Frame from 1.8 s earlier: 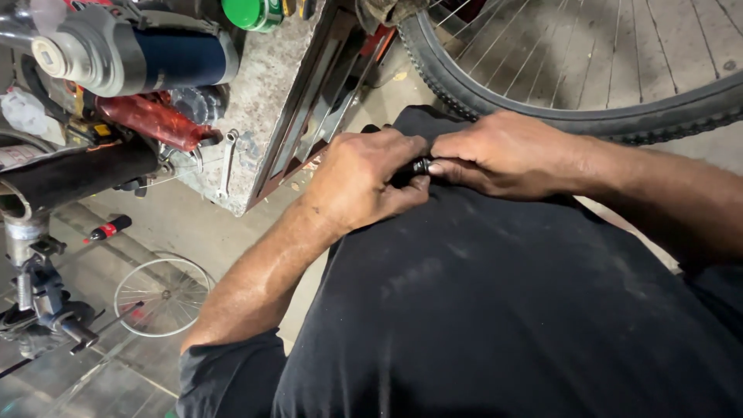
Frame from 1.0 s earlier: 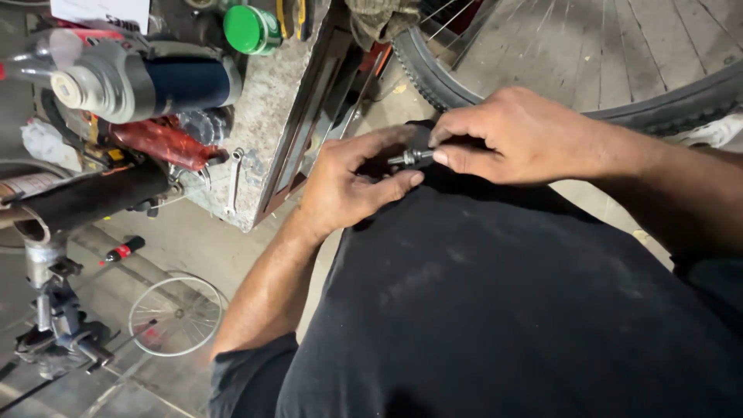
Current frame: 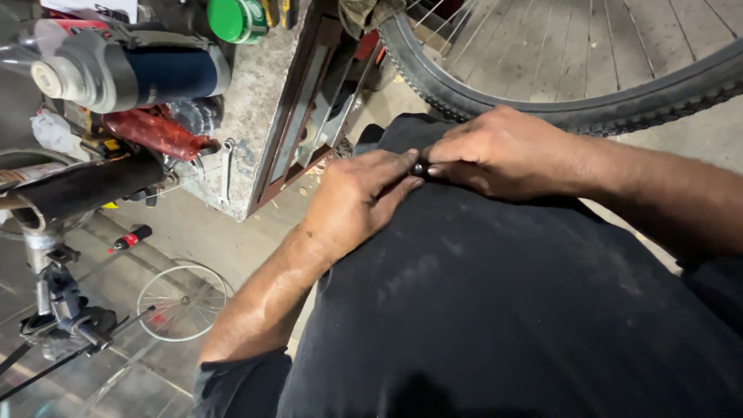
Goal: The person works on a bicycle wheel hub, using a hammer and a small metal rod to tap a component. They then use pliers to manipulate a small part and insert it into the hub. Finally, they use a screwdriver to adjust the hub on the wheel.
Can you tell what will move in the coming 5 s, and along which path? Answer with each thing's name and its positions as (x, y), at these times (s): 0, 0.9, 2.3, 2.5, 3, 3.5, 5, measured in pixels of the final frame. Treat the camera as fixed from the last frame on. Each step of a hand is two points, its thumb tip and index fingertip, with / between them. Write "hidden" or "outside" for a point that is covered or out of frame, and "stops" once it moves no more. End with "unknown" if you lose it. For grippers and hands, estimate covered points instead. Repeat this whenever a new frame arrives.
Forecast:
metal hub axle with cone nut: (427, 167) (432, 146) outside outside outside outside (415, 12)
dirty olive-brown rag: (369, 14) (369, 14) outside outside outside outside outside
left hand: (419, 180)/(424, 159) (419, 166)/(414, 139) outside outside outside outside (399, 14)/(414, 6)
right hand: (434, 171)/(428, 171) (440, 152)/(434, 142) (475, 0)/outside outside outside outside (424, 8)/(421, 8)

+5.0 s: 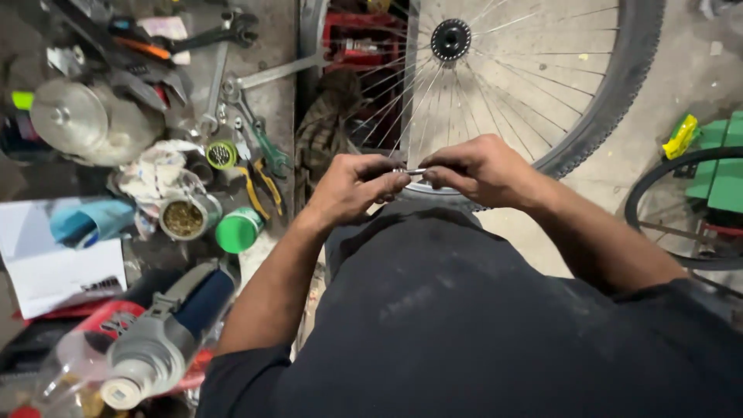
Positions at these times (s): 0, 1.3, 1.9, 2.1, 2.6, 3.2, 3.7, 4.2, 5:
metal hub axle with cone nut: (418, 172) (479, 32) (393, 134) (402, 122) (343, 118) (348, 107) (346, 89) (362, 82) (376, 106)
lime green cap of ball bearings: (221, 153) (221, 153) (268, 153) (284, 152) (324, 152) (334, 141) (332, 134) (292, 110) (271, 99)
handful of steel ball bearings: hidden hidden hidden hidden hidden hidden (336, 107) (356, 96) (386, 106)
left hand: (407, 178)/(408, 167) (369, 180)/(356, 170) (216, 164)/(214, 162) (213, 173)/(204, 162) (340, 162)/(303, 143) (358, 144)/(329, 158) (352, 145)/(319, 123) (307, 122)/(282, 93) (349, 99)/(368, 115)
right hand: (428, 169)/(422, 169) (464, 52)/(468, 53) (392, 145)/(390, 149) (394, 117)/(389, 142) (325, 91)/(295, 116) (333, 82)/(318, 108) (334, 58)/(324, 87) (353, 44)/(352, 65) (369, 77)/(362, 105)

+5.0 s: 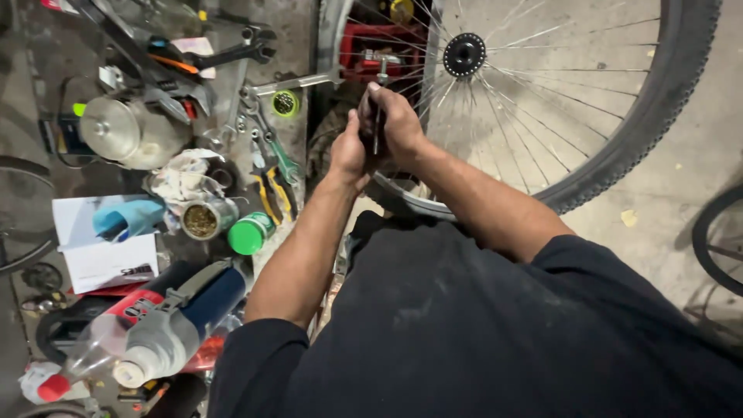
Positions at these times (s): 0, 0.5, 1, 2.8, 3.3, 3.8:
metal hub axle with cone nut: (378, 114) (458, 28) (468, 45) (448, 55) (451, 53) (454, 50)
handful of steel ball bearings: (390, 114) (408, 121) hidden hidden hidden hidden
left hand: (358, 105)/(379, 120) (398, 92)/(418, 108) (444, 101)/(439, 97) (447, 55)/(444, 35) (449, 59)/(440, 45) (431, 65)/(425, 61)
right hand: (372, 85)/(365, 113) (434, 31)/(434, 36) (454, 39)/(456, 23) (430, 41)/(439, 48) unknown

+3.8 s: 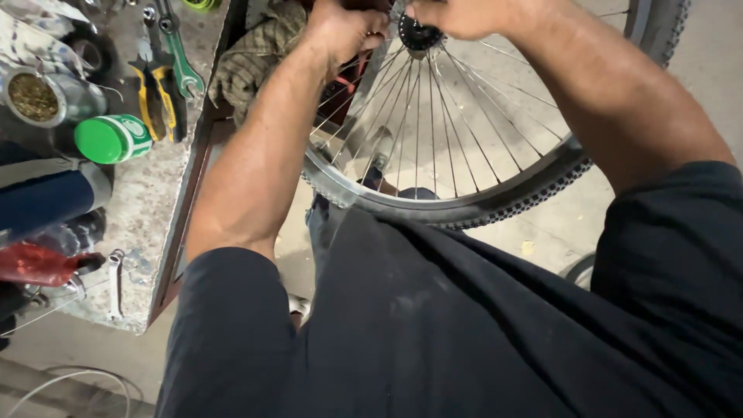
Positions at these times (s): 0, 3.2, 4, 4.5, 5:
metal hub axle with cone nut: (418, 20) hidden hidden (444, 29) (437, 16)
left hand: (386, 25)/(381, 17) (295, 0)/outside (370, 90)/(376, 97) (353, 64)/(351, 72) (379, 45)/(372, 61)
right hand: (413, 13)/(429, 15) (386, 38)/(382, 35) (383, 11)/(394, 4) (434, 27)/(443, 16) (436, 18)/(430, 3)

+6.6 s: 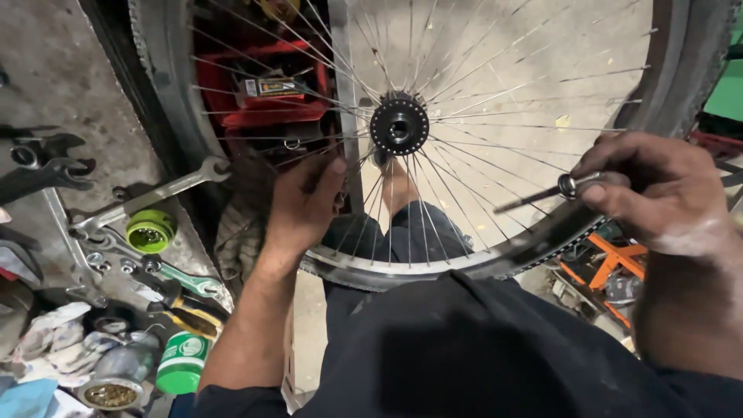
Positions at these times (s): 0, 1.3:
metal hub axle with cone nut: (557, 190) (411, 144)
left hand: (339, 164)/(345, 178) (315, 180)/(328, 178)
right hand: (589, 201)/(582, 176) (427, 167)/(425, 138)

